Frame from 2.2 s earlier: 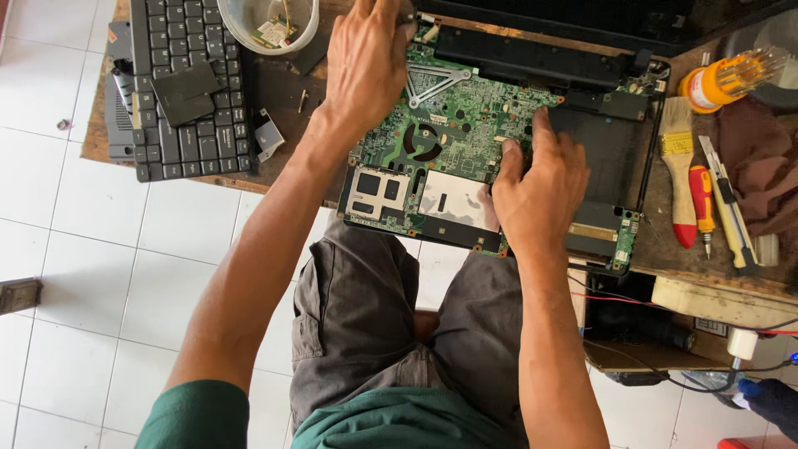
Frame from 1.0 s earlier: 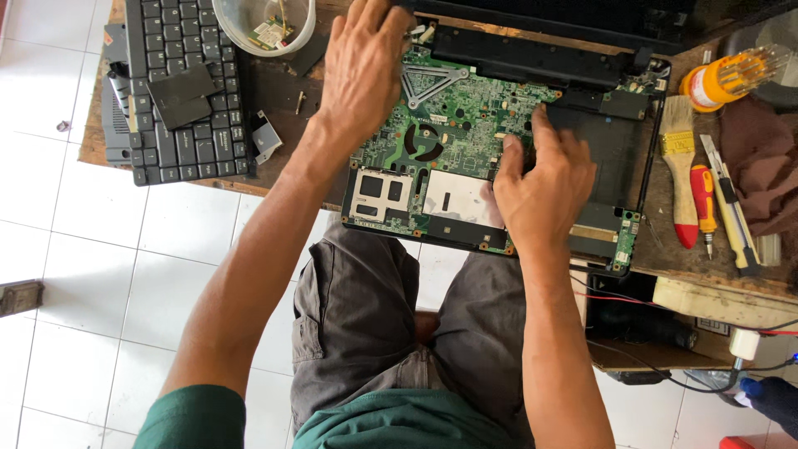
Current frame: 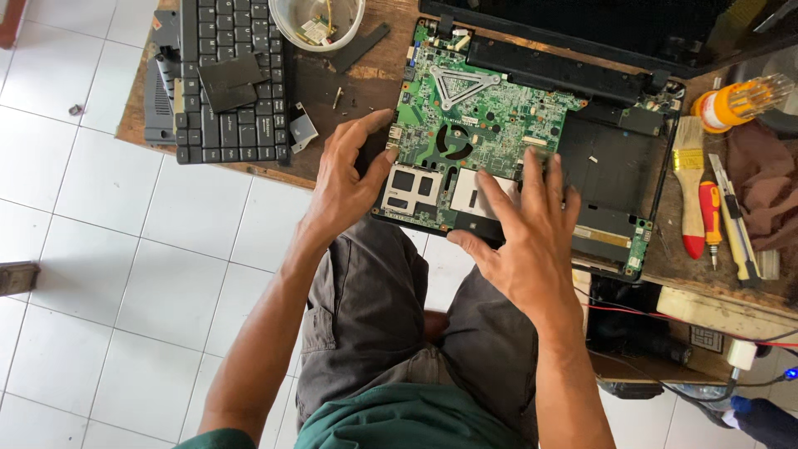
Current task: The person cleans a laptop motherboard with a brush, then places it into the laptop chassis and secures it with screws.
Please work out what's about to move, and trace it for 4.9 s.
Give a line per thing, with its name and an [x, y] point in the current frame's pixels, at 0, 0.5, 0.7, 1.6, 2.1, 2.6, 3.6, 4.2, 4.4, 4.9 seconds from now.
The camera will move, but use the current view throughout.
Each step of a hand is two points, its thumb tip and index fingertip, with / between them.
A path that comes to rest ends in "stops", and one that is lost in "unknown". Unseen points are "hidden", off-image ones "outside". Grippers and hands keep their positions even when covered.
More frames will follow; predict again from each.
left hand: [393, 152]/[390, 113] [396, 152]/[396, 125] [393, 155]/[391, 117] [464, 228]/[464, 174] [408, 208]/[381, 174] [408, 214]/[374, 169] [398, 184]/[380, 166] [397, 182]/[379, 165] [405, 181]/[387, 161] [399, 178]/[400, 167]
right hand: [450, 236]/[479, 175] [452, 234]/[483, 184] [482, 248]/[521, 182] [542, 251]/[560, 207] [541, 243]/[549, 210] [538, 241]/[545, 214] [516, 253]/[550, 203] [521, 259]/[562, 205] [526, 252]/[564, 202] [535, 252]/[573, 197]

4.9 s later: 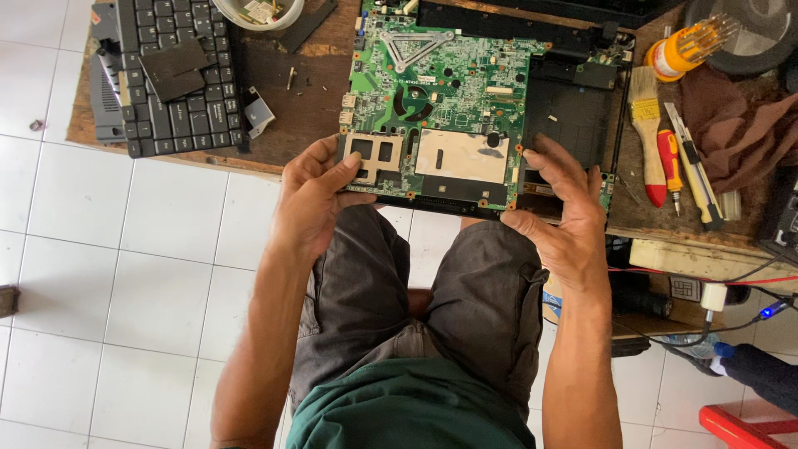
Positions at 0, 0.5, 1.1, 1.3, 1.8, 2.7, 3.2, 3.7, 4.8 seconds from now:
green laptop motherboard: [438, 105] [447, 102] [409, 98] [407, 102] [418, 102] [428, 109] [434, 106] [435, 112] [435, 114]
left hand: [358, 152]/[360, 143] [373, 157]/[370, 141] [338, 160]/[329, 134] [336, 160]/[328, 133] [345, 160]/[337, 134] [359, 162]/[352, 137] [363, 162]/[356, 135] [368, 162]/[345, 132] [351, 93]/[340, 62]
right hand: [498, 213]/[530, 154] [507, 208]/[538, 153] [492, 207]/[514, 158] [488, 198]/[502, 167] [506, 183]/[508, 176] [519, 181]/[518, 172] [521, 179]/[518, 171] [507, 182]/[513, 174] [507, 183]/[511, 154]

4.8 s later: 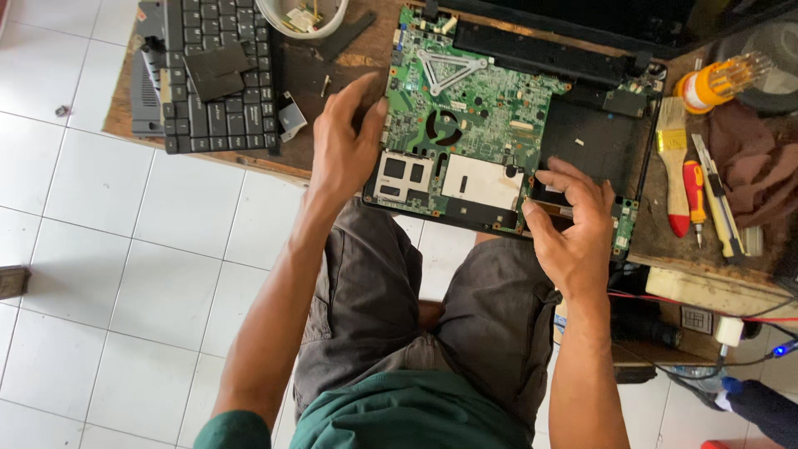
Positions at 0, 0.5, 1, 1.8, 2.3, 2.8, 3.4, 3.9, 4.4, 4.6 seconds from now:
left hand: [384, 107]/[375, 76] [398, 68]/[394, 45] [422, 56]/[411, 16] [379, 163]/[375, 131] [383, 205]/[369, 174] [385, 201]/[366, 159] [402, 74]/[395, 49] [404, 74]/[398, 57] [462, 76]/[450, 27] [458, 80]/[449, 33]
right hand: [531, 205]/[537, 177] [529, 144]/[547, 115] [526, 147]/[542, 114] [540, 140]/[555, 116] [542, 129]/[548, 118] [540, 128]/[556, 104] [541, 132]/[558, 106] [542, 131]/[558, 106] [543, 132]/[554, 106] [540, 136]/[549, 111]

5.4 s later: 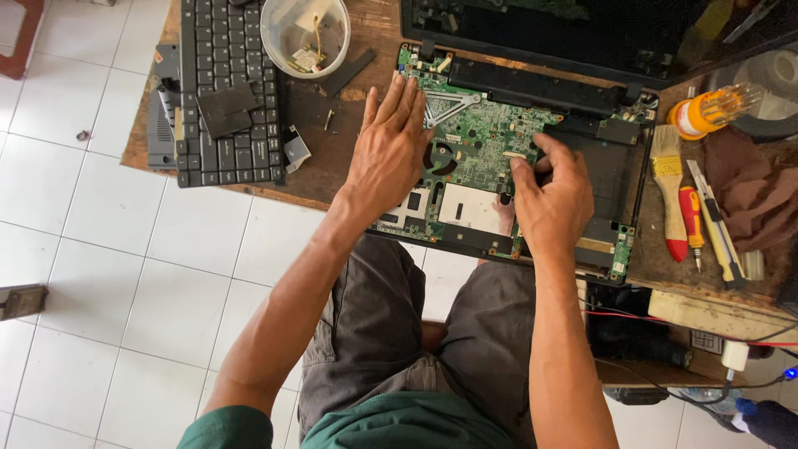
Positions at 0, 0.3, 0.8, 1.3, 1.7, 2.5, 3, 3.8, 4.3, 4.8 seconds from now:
left hand: [432, 130]/[422, 90] [427, 129]/[423, 89] [390, 140]/[380, 106] [388, 141]/[376, 95] [383, 155]/[370, 106] [362, 161]/[361, 123] [383, 197]/[378, 169] [520, 168]/[518, 119] [522, 170]/[521, 116] [545, 126]/[544, 106]
right hand: [517, 160]/[536, 136] [518, 162]/[536, 136] [484, 152]/[495, 121] [398, 136]/[397, 114] [400, 148]/[395, 127] [356, 248]/[393, 171] [400, 234]/[395, 167] [534, 194]/[546, 163] [557, 157]/[562, 133] [558, 166]/[562, 133]

